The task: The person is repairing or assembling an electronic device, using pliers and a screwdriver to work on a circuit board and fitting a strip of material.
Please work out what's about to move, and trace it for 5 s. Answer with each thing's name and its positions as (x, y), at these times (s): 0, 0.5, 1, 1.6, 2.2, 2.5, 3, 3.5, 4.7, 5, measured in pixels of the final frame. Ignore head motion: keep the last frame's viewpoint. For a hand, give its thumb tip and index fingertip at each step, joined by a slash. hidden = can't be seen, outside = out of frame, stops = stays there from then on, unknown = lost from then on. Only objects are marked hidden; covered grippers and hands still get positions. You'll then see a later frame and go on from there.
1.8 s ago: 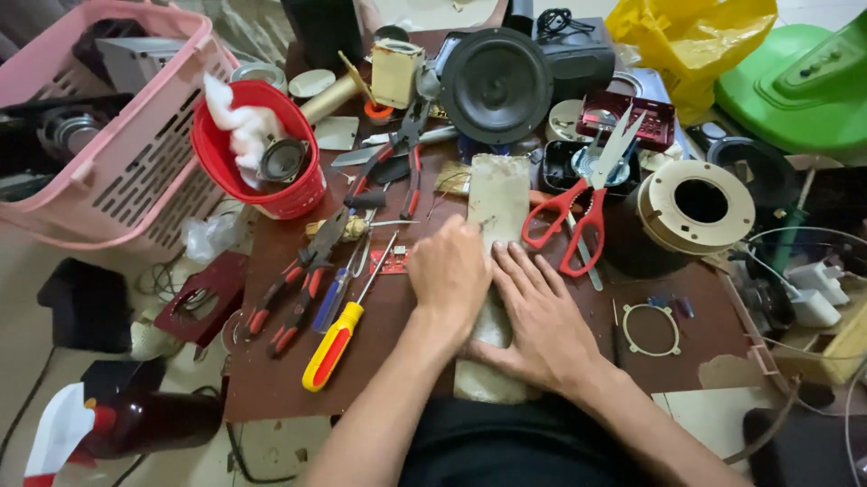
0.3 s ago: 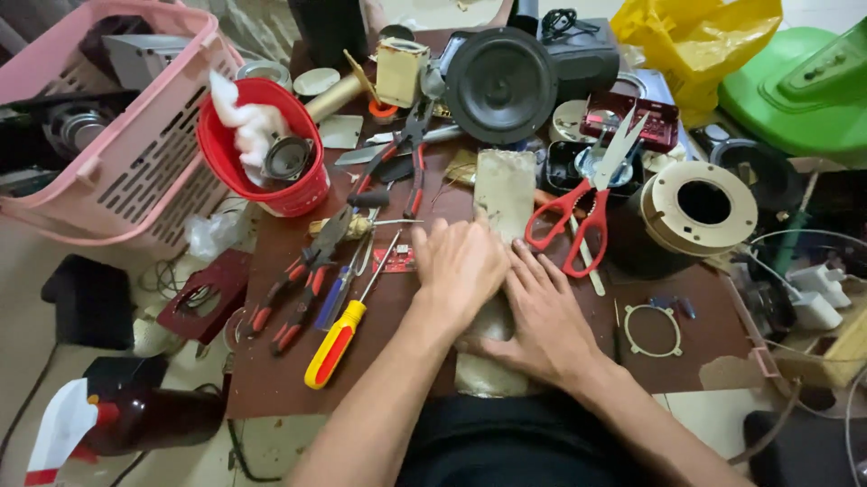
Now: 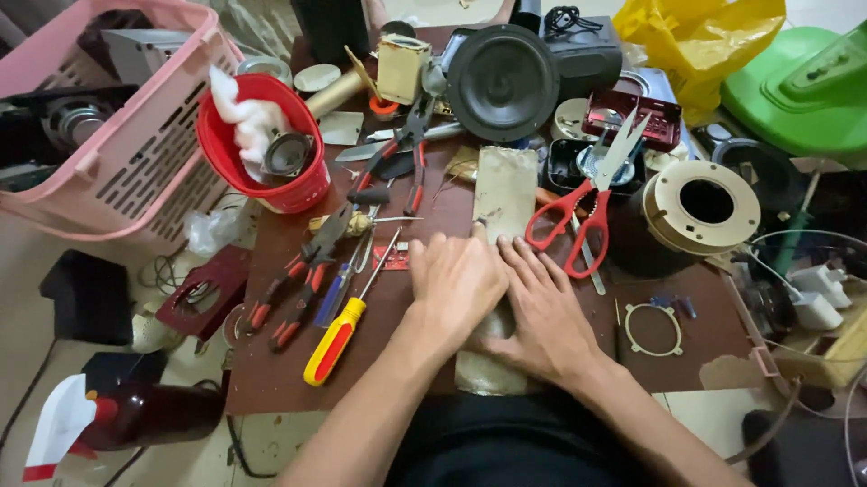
long beige flexible strip: (501, 257) (501, 255) (504, 258) (496, 262) (498, 273) (490, 273) (470, 271) (505, 231) (567, 292) (571, 291)
left hand: (497, 242)/(470, 230) (493, 227)/(476, 220) (523, 214)/(489, 222) (495, 250)/(486, 252) (482, 266)/(464, 236) (474, 264)/(457, 235) (449, 246)/(451, 240) (440, 243)/(443, 238) (450, 313)/(458, 272) (466, 276)/(458, 239)
right hand: (477, 345)/(492, 250) (472, 344)/(492, 249) (472, 350)/(494, 259) (489, 356)/(490, 260) (489, 321)/(511, 246) (503, 271)/(536, 229) (493, 261)/(489, 237) (529, 219)/(522, 194) (466, 290)/(483, 238) (477, 292)/(478, 242)

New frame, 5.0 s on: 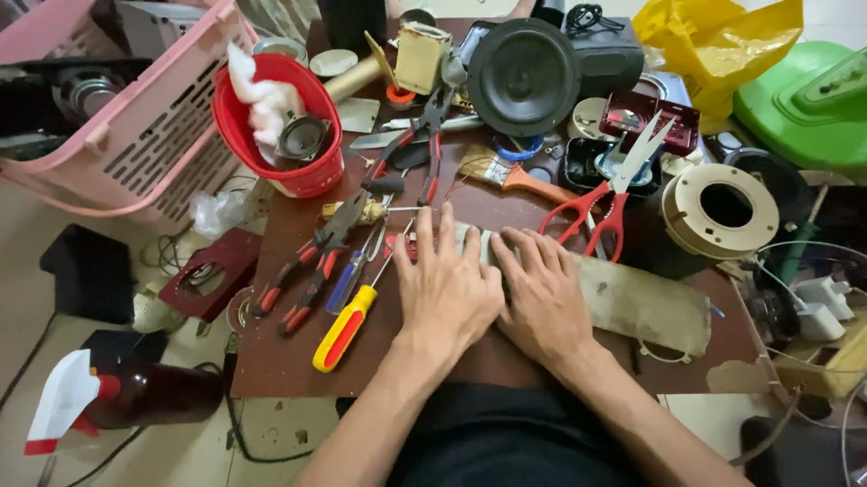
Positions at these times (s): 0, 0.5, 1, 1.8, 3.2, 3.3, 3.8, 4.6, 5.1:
left hand: (481, 268)/(473, 231) (484, 287)/(470, 251) (482, 283)/(467, 248) (473, 278)/(452, 244) (470, 266)/(445, 238) (477, 255)/(448, 231) (470, 278)/(441, 249) (478, 268)/(445, 237) (490, 255)/(449, 226)

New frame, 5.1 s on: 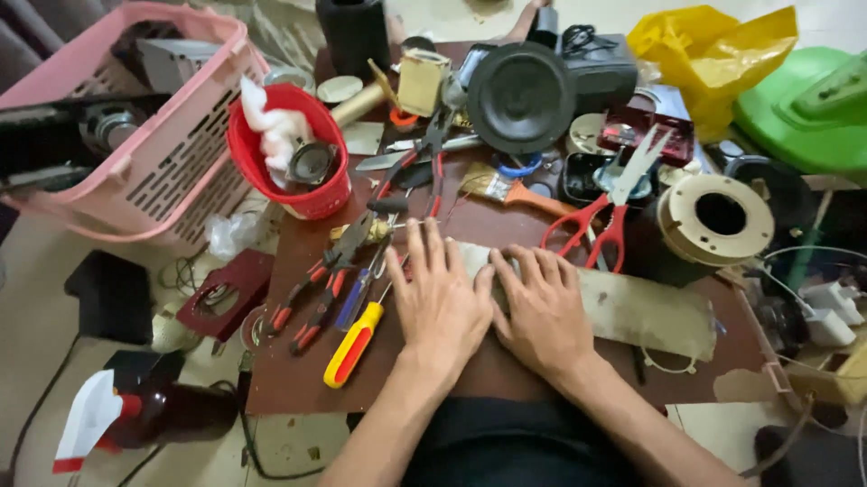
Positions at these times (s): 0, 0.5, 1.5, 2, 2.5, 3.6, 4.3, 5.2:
long beige flexible strip: (588, 302) (590, 298) (590, 303) (590, 300) (589, 298) (549, 290) (543, 302) (497, 255)
left hand: (491, 268)/(451, 241) (486, 285)/(447, 253) (495, 265)/(458, 241) (476, 287)/(470, 262) (471, 293)/(485, 270) (442, 274)/(448, 263) (448, 241)/(441, 232) (387, 223)/(386, 215)
right hand: (489, 298)/(492, 251) (489, 295)/(494, 248) (494, 300)/(495, 249) (485, 291)/(499, 249) (497, 294)/(502, 240) (551, 280)/(553, 246) (535, 262)/(532, 261) (658, 291)/(619, 241)

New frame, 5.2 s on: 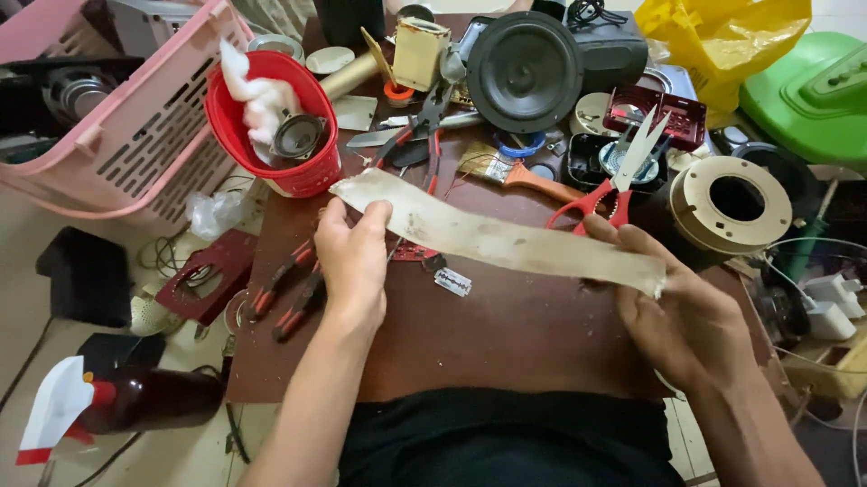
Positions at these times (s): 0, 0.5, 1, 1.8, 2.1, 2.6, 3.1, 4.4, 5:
long beige flexible strip: (494, 243) (483, 295) (490, 318) (438, 353) (464, 293) (459, 276) (469, 286) (506, 339) (508, 311)
left hand: (379, 209)/(378, 200) (419, 228)/(420, 181) (462, 226)/(512, 223) (459, 242)/(513, 244) (432, 177)/(455, 133) (394, 216)/(378, 183) (402, 222)/(397, 186) (471, 261)/(534, 250) (440, 206)/(433, 175)
right hand: (662, 283)/(622, 230) (634, 229)/(599, 256) (525, 236)/(500, 252) (560, 205)/(539, 265) (596, 201)/(562, 236) (618, 226)/(547, 216) (603, 248)/(559, 246) (544, 259)/(515, 281) (603, 239)/(593, 259)

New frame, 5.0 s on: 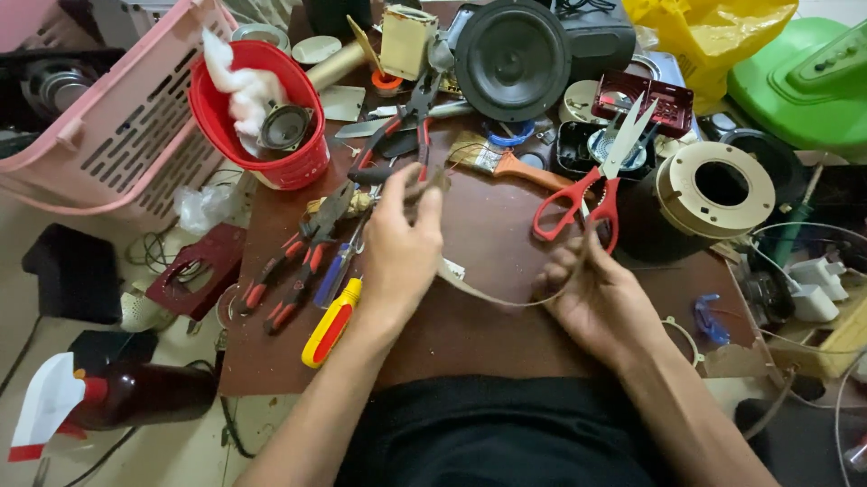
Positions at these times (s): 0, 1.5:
long beige flexible strip: (501, 300) (631, 113)
left hand: (431, 196)/(424, 166) (590, 133)/(605, 141)
right hand: (595, 227)/(585, 247) (842, 70)/(815, 76)

